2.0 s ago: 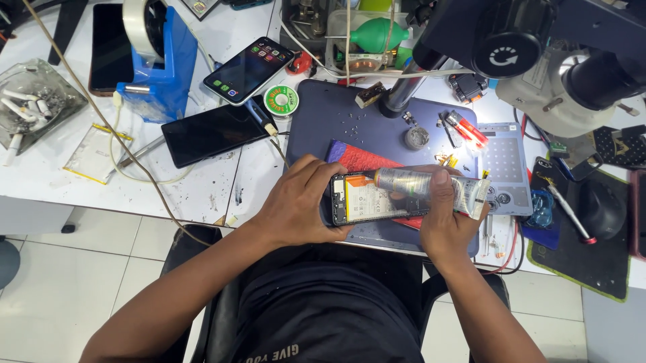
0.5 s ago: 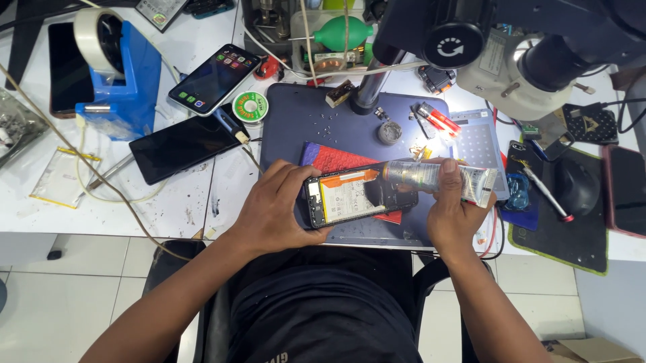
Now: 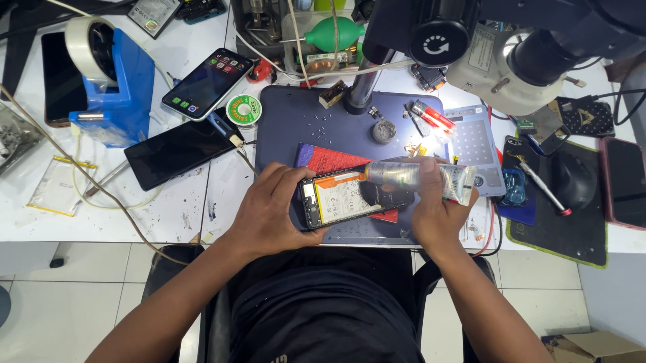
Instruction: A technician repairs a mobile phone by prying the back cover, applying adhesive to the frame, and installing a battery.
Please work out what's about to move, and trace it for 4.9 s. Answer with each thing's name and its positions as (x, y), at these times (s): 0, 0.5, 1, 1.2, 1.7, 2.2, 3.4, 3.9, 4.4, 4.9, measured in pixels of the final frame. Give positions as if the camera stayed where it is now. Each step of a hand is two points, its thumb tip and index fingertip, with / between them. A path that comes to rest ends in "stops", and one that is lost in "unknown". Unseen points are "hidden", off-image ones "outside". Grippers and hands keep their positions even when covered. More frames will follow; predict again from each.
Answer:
opened phone with exposed battery: (356, 195) (356, 194) (357, 193) (357, 193) (357, 193) (356, 192) (355, 182) (355, 182) (356, 194) (356, 179)
silver adhesive tube: (419, 178) (440, 176) (456, 173) (462, 172) (473, 171) (479, 171) (336, 265) (245, 181) (283, 201) (114, 113)
left hand: (321, 221)/(313, 173) (320, 222)/(313, 172) (321, 222)/(312, 172) (322, 222)/(313, 171) (321, 222)/(313, 172) (321, 222)/(313, 172) (318, 187)/(341, 192) (291, 186)/(272, 166) (303, 217)/(292, 192) (148, 111)/(118, 109)
right hand: (418, 156)/(403, 168) (449, 156)/(431, 167) (463, 155)/(441, 162) (466, 153)/(439, 159) (481, 150)/(458, 157) (483, 147)/(458, 158) (342, 267)/(321, 241) (377, 208)/(378, 133) (368, 228)/(361, 165) (376, 186)/(380, 156)

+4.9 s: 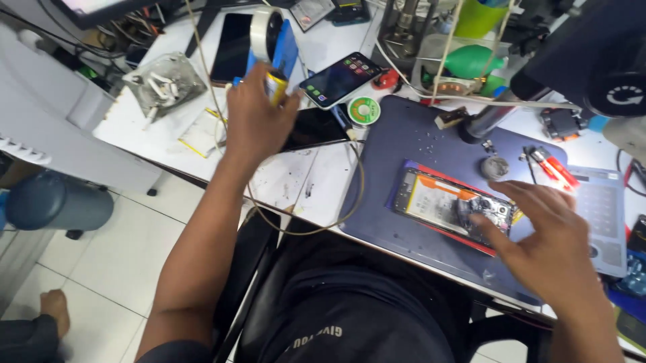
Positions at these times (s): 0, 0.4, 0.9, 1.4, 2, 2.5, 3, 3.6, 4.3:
silver adhesive tube: (273, 89) (288, 90) (338, 131) (424, 201) (472, 246) (472, 246) (471, 244) (465, 242) (465, 242)
small white tube cap: hidden hidden hidden (458, 218) (525, 238) (498, 239) (495, 238) (497, 240) (501, 240)
left hand: (296, 94)/(276, 86) (294, 106)/(287, 91) (283, 101)/(270, 71) (452, 213)/(435, 198) (493, 256)/(484, 246) (491, 252)/(473, 244) (491, 249)/(475, 243) (481, 246)/(467, 238) (489, 261)/(469, 253)
right hand: (480, 221)/(494, 192) (489, 226)/(496, 210) (494, 233)/(498, 212) (455, 242)/(456, 234) (530, 234)/(524, 226) (505, 235)/(507, 227) (502, 234)/(503, 227) (503, 241)/(509, 232) (505, 241)/(510, 232)

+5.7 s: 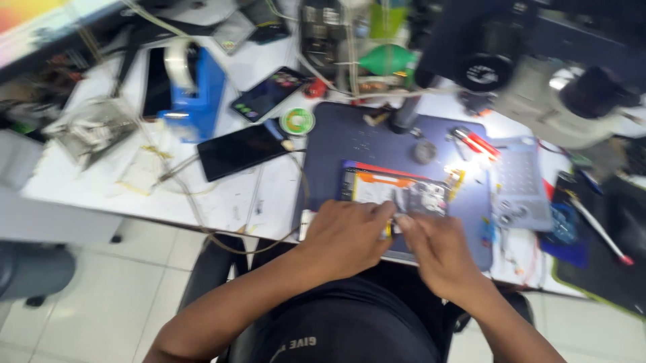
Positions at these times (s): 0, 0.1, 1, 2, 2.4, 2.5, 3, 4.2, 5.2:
opened phone with exposed battery: (397, 194) (397, 194) (397, 194) (397, 194) (397, 203) (392, 209) (403, 208) (418, 215) (418, 215)
silver adhesive tube: (350, 226) (350, 220) hidden (274, 59) stops
blue-grey phone back cover: (521, 184) (521, 184) (521, 184) (521, 186) (558, 191) (565, 200) (559, 199) outside (438, 268)
red and blue pad: (392, 191) (392, 191) (392, 191) (392, 191) (396, 204) (392, 211) (402, 210) (419, 219) (419, 219)
left hand: (394, 235)/(389, 215) (394, 233)/(387, 211) (278, 47)/(271, 6) (369, 178)/(381, 124) (362, 234)/(383, 170) (358, 244)/(370, 175) (388, 262)/(391, 186) (435, 226)/(432, 180) (392, 259)/(393, 250)
right hand: (413, 225)/(421, 241) (414, 227)/(415, 229) (459, 210)/(462, 224) (529, 188)/(557, 189) (571, 187)/(577, 181) (577, 188)/(579, 182) (575, 191)/(581, 185) outside (422, 295)/(456, 246)

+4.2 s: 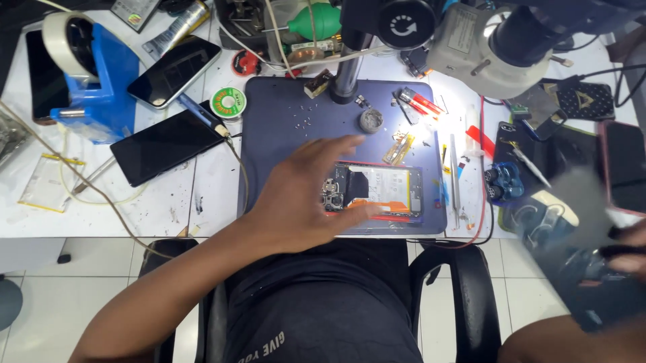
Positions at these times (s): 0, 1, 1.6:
blue-grey phone back cover: (575, 252) (380, 240) (357, 189)
left hand: (368, 200)/(359, 150) (333, 241)/(335, 230) (308, 190)/(308, 160)
right hand: (590, 273)/(601, 243) (370, 269)/(394, 215) (357, 215)/(345, 184)

